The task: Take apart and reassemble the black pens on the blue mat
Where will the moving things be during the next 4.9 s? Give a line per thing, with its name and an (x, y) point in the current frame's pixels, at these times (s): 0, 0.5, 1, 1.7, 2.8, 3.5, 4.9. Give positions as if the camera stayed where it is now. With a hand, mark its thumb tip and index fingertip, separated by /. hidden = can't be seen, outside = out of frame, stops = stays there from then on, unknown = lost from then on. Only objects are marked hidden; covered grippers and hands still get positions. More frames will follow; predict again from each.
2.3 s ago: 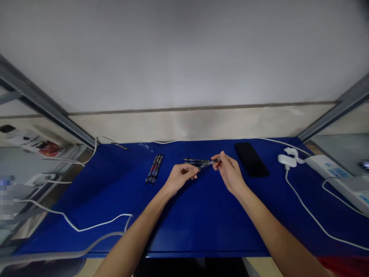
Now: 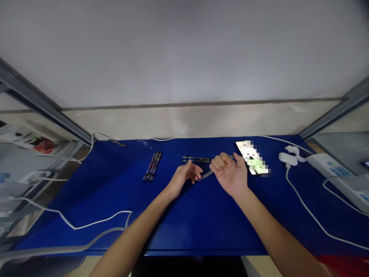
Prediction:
black pen: (213, 170) (214, 171) (214, 170) (214, 169) (183, 172) (172, 167) (179, 161)
left hand: (193, 160)/(202, 172) (192, 160)/(203, 172) (192, 160)/(203, 172) (206, 179)/(204, 180) (182, 154)/(183, 157) (174, 152)/(179, 152) (176, 153)/(182, 155)
right hand: (232, 152)/(231, 166) (230, 153)/(231, 166) (229, 153)/(230, 166) (229, 153)/(227, 167) (190, 199)/(187, 168) (258, 168)/(272, 151) (255, 168)/(272, 151)

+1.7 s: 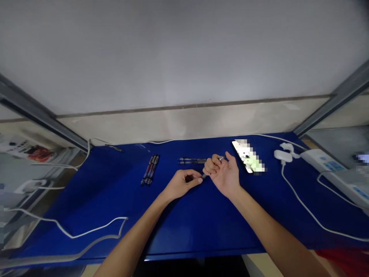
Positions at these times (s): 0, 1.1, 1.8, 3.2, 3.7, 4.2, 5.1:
black pen: (210, 169) (180, 173) (169, 169) (175, 163) (173, 163) (175, 161) (165, 162)
left hand: (203, 180)/(201, 181) (178, 156)/(180, 159) (171, 154)/(175, 154) (172, 155)/(178, 157) (171, 154)/(177, 156) (176, 156)/(179, 157) (169, 154)/(166, 156)
right hand: (224, 153)/(223, 166) (187, 200)/(183, 170) (254, 166)/(267, 149) (252, 166)/(268, 149) (252, 160)/(270, 146) (260, 154)/(267, 149) (258, 159)/(267, 151)

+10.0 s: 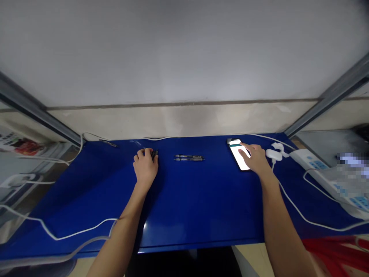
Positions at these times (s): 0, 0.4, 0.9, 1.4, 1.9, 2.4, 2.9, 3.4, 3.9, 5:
left hand: (156, 156)/(152, 151) (158, 154)/(152, 149) (163, 154)/(156, 147) (168, 156)/(163, 148) (172, 158)/(168, 150) (180, 162)/(179, 153) (182, 163)/(181, 155) (183, 164)/(185, 156) (182, 165)/(186, 158) (185, 165)/(186, 164)
right hand: (240, 150)/(241, 144) (239, 150)/(241, 142) (231, 152)/(247, 141) (232, 154)/(248, 139) (233, 154)/(251, 140) (231, 153)/(248, 151) (231, 152)/(248, 150) (231, 152)/(248, 150) (231, 152)/(247, 150) (204, 163)/(200, 158)

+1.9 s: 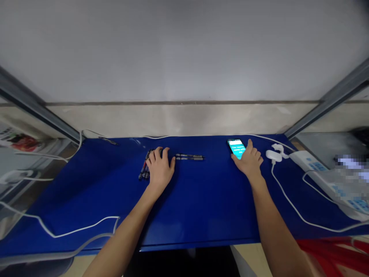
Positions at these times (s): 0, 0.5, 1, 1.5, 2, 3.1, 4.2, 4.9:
black pen: (190, 158) (190, 158) (190, 158) (190, 158) (190, 159) (192, 160) (195, 165) (197, 164)
left hand: (173, 157)/(169, 149) (181, 161)/(180, 153) (182, 162)/(182, 154) (183, 164)/(186, 156) (182, 164)/(187, 157) (185, 164)/(187, 163) (189, 165)/(188, 168) (188, 164)/(188, 166)
right hand: (233, 154)/(252, 141) (231, 153)/(249, 151) (232, 152)/(249, 151) (231, 152)/(248, 150) (232, 152)/(248, 150) (205, 163)/(201, 158) (197, 167)/(196, 162) (198, 168)/(199, 150)

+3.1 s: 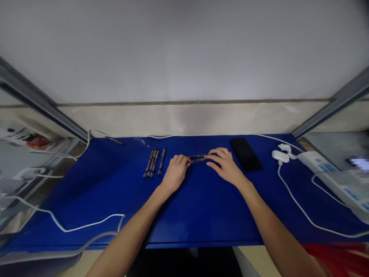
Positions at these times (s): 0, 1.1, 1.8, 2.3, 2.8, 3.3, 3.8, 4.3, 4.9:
black pen: (196, 160) (199, 164) (201, 164) (202, 165) (218, 158) (219, 159) hidden hidden hidden
right hand: (208, 163)/(205, 158) (201, 167)/(200, 161) (202, 168)/(202, 150) (202, 166)/(198, 155) (212, 157)/(210, 158) (216, 153)/(214, 156) (204, 163)/(203, 167) (208, 160)/(208, 161) (209, 160)/(208, 162)

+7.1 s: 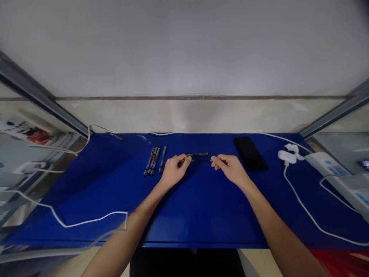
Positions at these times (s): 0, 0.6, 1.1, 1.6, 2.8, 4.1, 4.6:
black pen: hidden hidden (219, 161) (219, 159) (204, 165) stops
left hand: (191, 157)/(188, 167) (195, 162)/(192, 168) (193, 161)/(191, 164) (192, 160)/(190, 162) (198, 166)/(197, 166) stops
right hand: (212, 158)/(212, 166) (208, 163)/(208, 163) (215, 159)/(219, 159) (218, 160)/(216, 160) (204, 166)/(205, 169) (202, 168)/(202, 167) (207, 161)/(211, 171)

